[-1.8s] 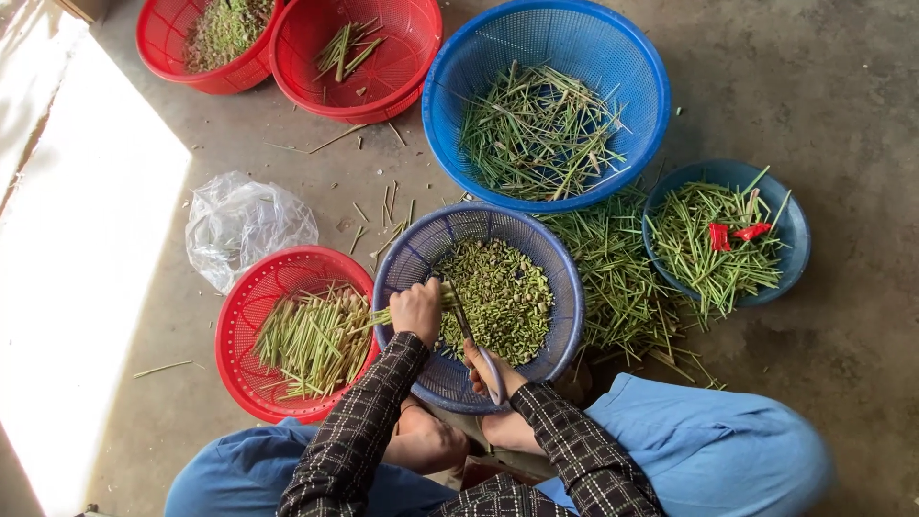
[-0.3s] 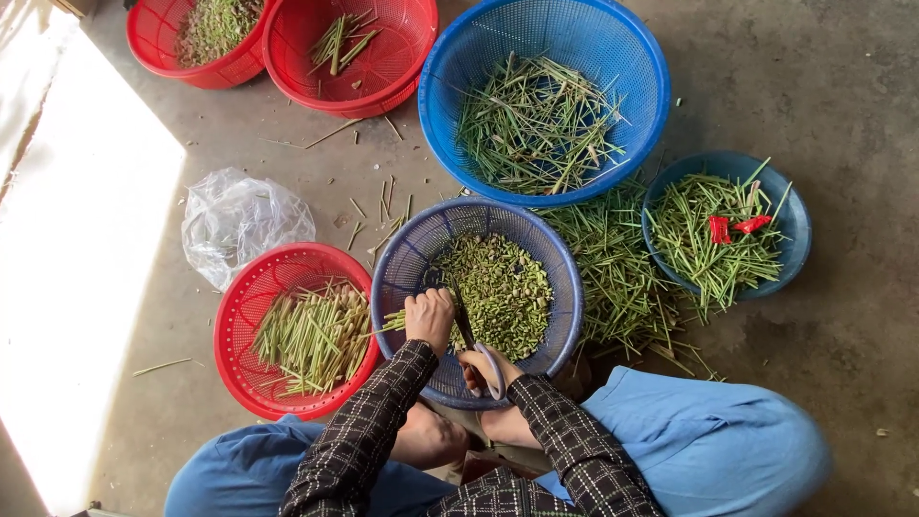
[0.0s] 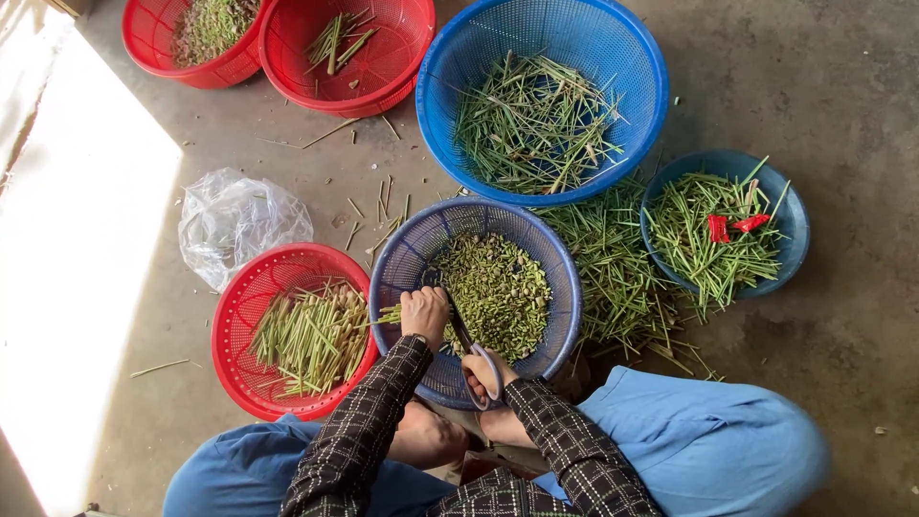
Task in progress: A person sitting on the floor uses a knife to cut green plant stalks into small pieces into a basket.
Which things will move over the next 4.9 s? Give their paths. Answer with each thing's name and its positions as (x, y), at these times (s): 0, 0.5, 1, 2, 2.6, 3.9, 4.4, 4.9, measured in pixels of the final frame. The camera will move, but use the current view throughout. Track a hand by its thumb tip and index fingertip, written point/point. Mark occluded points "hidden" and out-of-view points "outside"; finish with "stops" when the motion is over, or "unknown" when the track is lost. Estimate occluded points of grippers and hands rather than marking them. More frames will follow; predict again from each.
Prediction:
large scissors with lavender handles: (470, 345) (472, 343) (466, 333) (467, 342) (468, 341) (489, 311) (490, 306) (457, 342)
bunch of green stalks: (414, 310) (420, 314) (401, 303) (413, 313) (417, 318) (460, 343) (447, 319) (413, 293)
left hand: (433, 298)/(435, 302) (443, 307)/(443, 309) (424, 289)/(421, 292) (432, 299)/(434, 300) (438, 308)/(437, 307) (487, 367)/(481, 355) (461, 330)/(450, 322) (414, 288)/(416, 292)
right hand: (466, 366)/(467, 377) (467, 363)/(469, 375) (466, 334)/(470, 366) (463, 365)/(464, 377) (467, 359)/(468, 373) (474, 321)/(490, 321) (468, 317)/(487, 328) (452, 337)/(455, 361)

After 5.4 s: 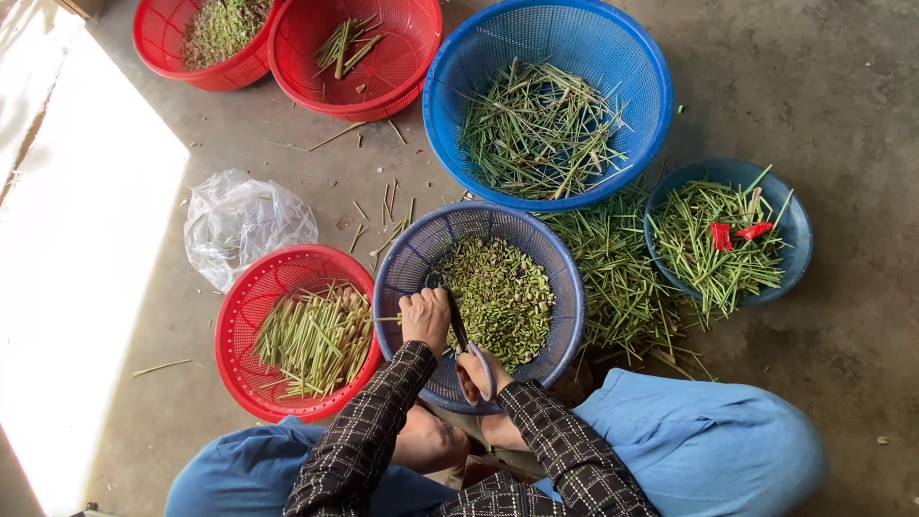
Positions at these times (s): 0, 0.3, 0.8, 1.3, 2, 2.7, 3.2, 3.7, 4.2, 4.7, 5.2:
right hand: (460, 361)/(458, 370) (456, 354)/(457, 367) (463, 353)/(466, 365) (453, 359)/(460, 357) (459, 363)/(459, 374) (463, 341)/(468, 363) (455, 351)/(456, 363) (462, 361)/(462, 373) (466, 357)/(466, 370) (452, 354)/(456, 368) (462, 360)/(459, 371)

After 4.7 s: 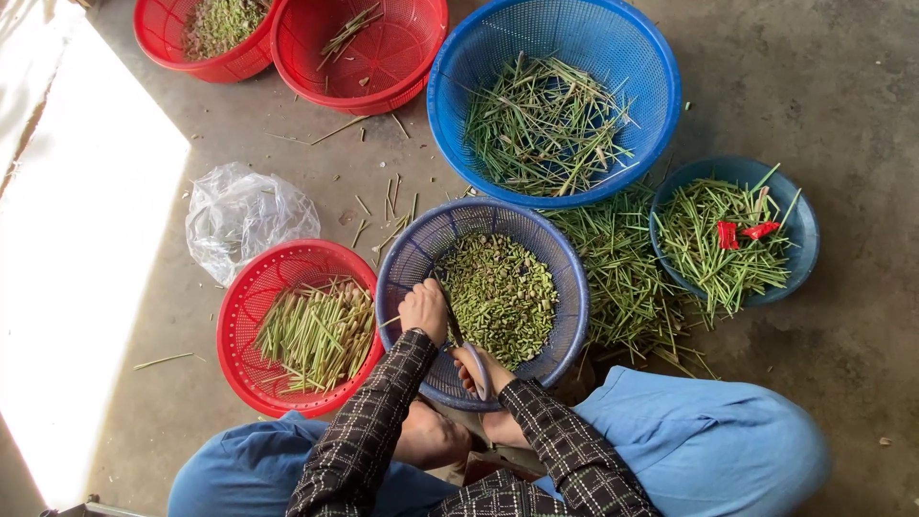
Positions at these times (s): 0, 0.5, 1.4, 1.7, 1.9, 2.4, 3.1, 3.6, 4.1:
large scissors with lavender handles: (461, 340) (465, 336) (471, 331) (462, 338) (468, 334) (468, 340) (521, 337) (525, 338) (523, 345)
bunch of green stalks: (422, 304) (428, 307) (418, 300) (425, 302) (436, 306) (431, 306) (476, 312) (468, 331) (460, 328)
left hand: (431, 294)/(431, 294) (441, 296)/(440, 297) (428, 299)/(428, 292) (433, 300)/(432, 295) (449, 307)/(444, 299) (440, 299)/(439, 301) (489, 312)/(481, 314) (485, 333)/(480, 333) (481, 334)/(468, 345)
right hand: (453, 350)/(456, 364) (463, 355)/(459, 367) (459, 339)/(467, 362) (449, 349)/(463, 361) (455, 347)/(463, 359) (466, 356)/(467, 370) (508, 347)/(529, 356) (513, 360)/(535, 329) (516, 363)/(546, 357)

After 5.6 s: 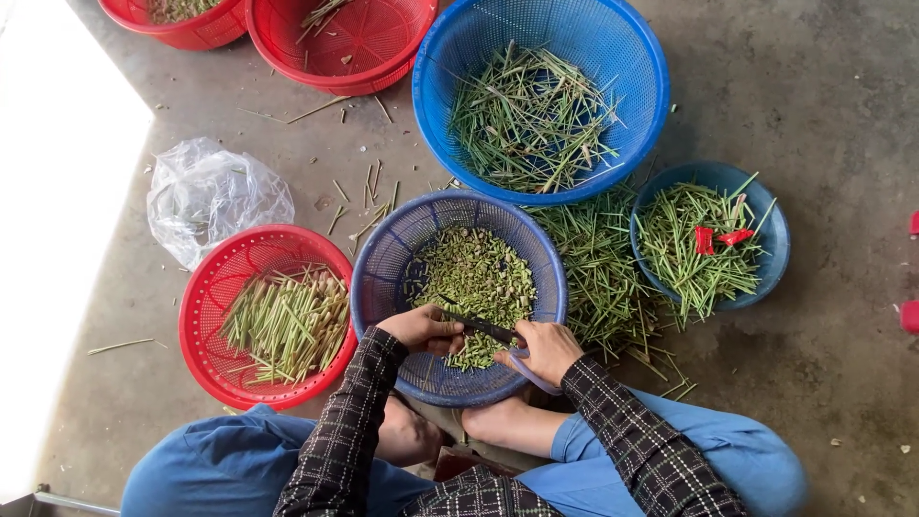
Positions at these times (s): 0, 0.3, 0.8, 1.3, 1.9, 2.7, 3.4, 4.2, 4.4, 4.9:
large scissors with lavender handles: (507, 339) (512, 337) (507, 337) (505, 345) (507, 336) (497, 342) (494, 326) (488, 336) stops
left hand: (466, 325)/(452, 348) (455, 308)/(448, 333) (465, 329)/(458, 336) (466, 324)/(463, 353) (461, 320)/(464, 335) (364, 265)/(382, 256) (446, 309)/(443, 293) (437, 306)/(438, 303) (443, 308)/(447, 305) (442, 294)/(445, 291)
right hand: (495, 356)/(524, 347) (504, 350)/(535, 350) (492, 357)/(516, 332) (494, 361)/(527, 357) (491, 358)/(521, 338) (492, 342)/(497, 368) (492, 326)/(496, 366) (479, 338)/(496, 371) (471, 341)/(493, 372) (469, 336)/(489, 365)

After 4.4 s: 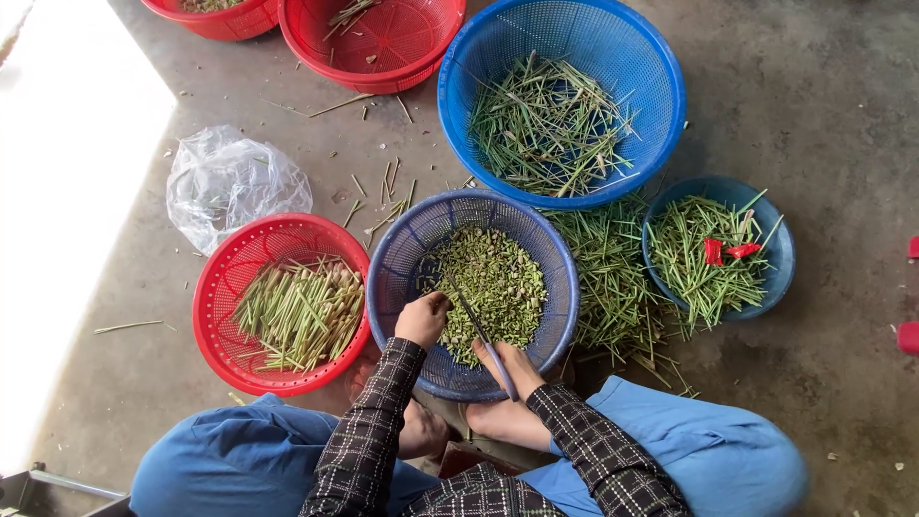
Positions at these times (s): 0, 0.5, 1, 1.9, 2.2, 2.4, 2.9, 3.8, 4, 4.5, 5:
large scissors with lavender handles: (484, 337) (484, 333) (488, 320) (499, 316) (497, 314) (498, 311) (500, 266) (515, 326) (531, 325) (513, 321) (491, 341)
bunch of green stalks with pale ends: hidden hidden hidden (294, 273) (270, 276) (268, 263) (439, 300) (452, 293) (453, 293) (453, 294) (411, 286)
left hand: (447, 304)/(449, 301) (446, 290)/(449, 287) (446, 292)/(445, 290) (313, 288)/(302, 270) (292, 288)/(269, 269) (292, 271)/(285, 257) (441, 293)/(445, 276) (465, 299)/(448, 300) (468, 300)/(446, 300) (466, 300)/(453, 293) (416, 278)/(414, 279)
right hand: (473, 337)/(493, 369) (471, 332)/(489, 361) (475, 328)/(495, 353) (493, 320)/(499, 347) (492, 318)/(499, 344) (485, 332)/(503, 339) (472, 275)/(495, 288) (511, 341)/(522, 338) (511, 327)/(529, 328) (505, 336)/(520, 334) (485, 354)/(489, 364)

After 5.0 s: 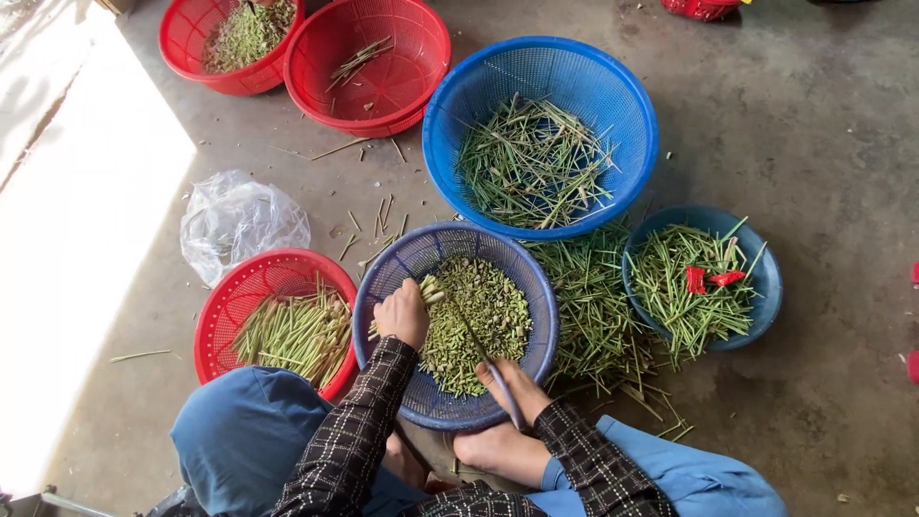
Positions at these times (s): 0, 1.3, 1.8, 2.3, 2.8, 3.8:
large scissors with lavender handles: (485, 358) (472, 357) (459, 356) (467, 359) (466, 363) (497, 328)
bunch of green stalks with pale ends: (409, 304) (416, 323) (405, 318) (413, 323) (422, 333) (465, 364)
left hand: (414, 297)/(413, 299) (434, 313)/(435, 319) (422, 302)/(423, 308) (442, 316)/(434, 315) (453, 326)/(440, 322) (488, 382)/(470, 355)
right hand: (478, 370)/(483, 381) (464, 367)/(465, 383) (457, 354)/(457, 387) (474, 420)/(475, 410) (460, 375)/(456, 387) (476, 345)/(488, 348)

